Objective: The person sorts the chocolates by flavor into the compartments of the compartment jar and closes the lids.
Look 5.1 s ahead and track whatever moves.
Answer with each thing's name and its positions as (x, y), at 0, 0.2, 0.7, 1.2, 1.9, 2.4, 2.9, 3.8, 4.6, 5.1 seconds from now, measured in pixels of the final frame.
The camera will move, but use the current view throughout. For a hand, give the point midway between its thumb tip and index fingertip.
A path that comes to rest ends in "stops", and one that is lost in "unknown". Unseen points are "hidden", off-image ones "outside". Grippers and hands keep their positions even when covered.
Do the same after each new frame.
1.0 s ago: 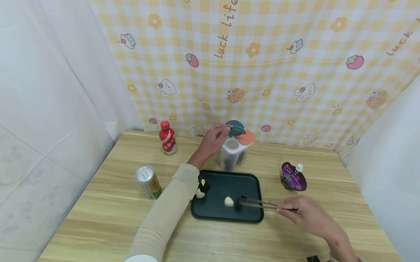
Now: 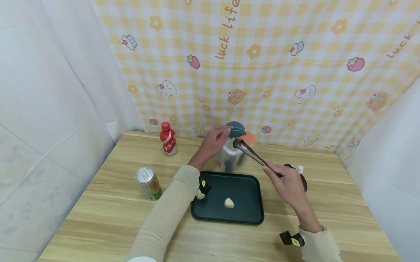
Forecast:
metal tongs: (257, 157) (254, 157) (253, 158) (253, 158) (259, 162) (266, 189) (267, 193) (267, 194) (260, 192) (260, 192)
right hand: (262, 165) (258, 164) (258, 165) (257, 165) (264, 170) (270, 195) (270, 199) (271, 199) (260, 162) (241, 129)

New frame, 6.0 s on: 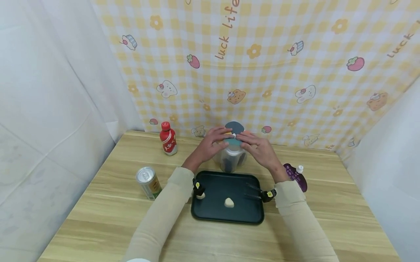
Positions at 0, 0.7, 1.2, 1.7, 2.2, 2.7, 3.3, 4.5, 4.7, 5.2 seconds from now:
right hand: (237, 141) (236, 145) (237, 146) (239, 143) (230, 146) (233, 145) stops

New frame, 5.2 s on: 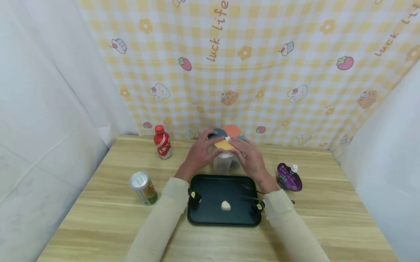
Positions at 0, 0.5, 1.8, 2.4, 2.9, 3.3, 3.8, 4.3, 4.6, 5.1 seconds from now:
metal tongs: (257, 196) (257, 196) (257, 196) (257, 196) (257, 196) (262, 197) (263, 197) (252, 202) (246, 206) (247, 209)
left hand: (221, 145) (222, 142) (222, 133) stops
right hand: (228, 147) (229, 143) (232, 139) (247, 156) (259, 191) (263, 199) (263, 200) (253, 205) (249, 210) (248, 212)

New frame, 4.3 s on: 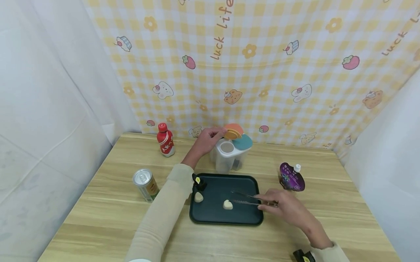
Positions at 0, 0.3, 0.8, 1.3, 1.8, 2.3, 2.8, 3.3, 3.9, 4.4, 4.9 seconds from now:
metal tongs: (256, 201) (250, 204) (251, 208) (250, 207) (247, 204) (250, 171) (246, 157) (245, 157) (245, 157) (246, 162) (232, 188)
white heart-shaped chocolate: (228, 205) (228, 205) (228, 205) (228, 205) (226, 201) (229, 162) (228, 145) (228, 146) (223, 165) stops
right hand: (256, 205) (251, 209) (250, 211) (250, 211) (249, 208) (254, 176) (249, 162) (247, 162) (248, 162) (248, 168) (232, 191)

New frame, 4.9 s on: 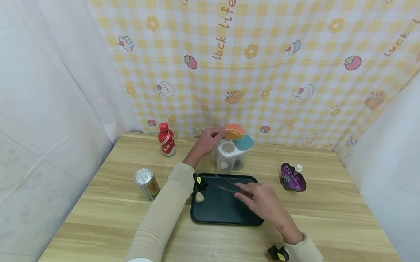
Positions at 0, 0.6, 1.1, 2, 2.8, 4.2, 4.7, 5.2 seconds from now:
metal tongs: (234, 188) (220, 203) (219, 203) (219, 203) (251, 164) (252, 162) (269, 192) (274, 200)
white heart-shaped chocolate: (199, 197) (199, 197) (199, 197) (199, 197) (231, 150) (228, 165) stops
right hand: (233, 191) (219, 205) (219, 206) (220, 207) (253, 172) (254, 167) (271, 195) (277, 204)

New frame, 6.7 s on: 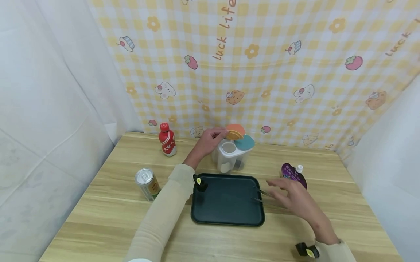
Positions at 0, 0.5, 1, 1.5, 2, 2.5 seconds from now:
left hand: (227, 133) (227, 136) (228, 141) (228, 145) stops
right hand: (266, 187) (241, 141) (234, 141) (232, 145) stops

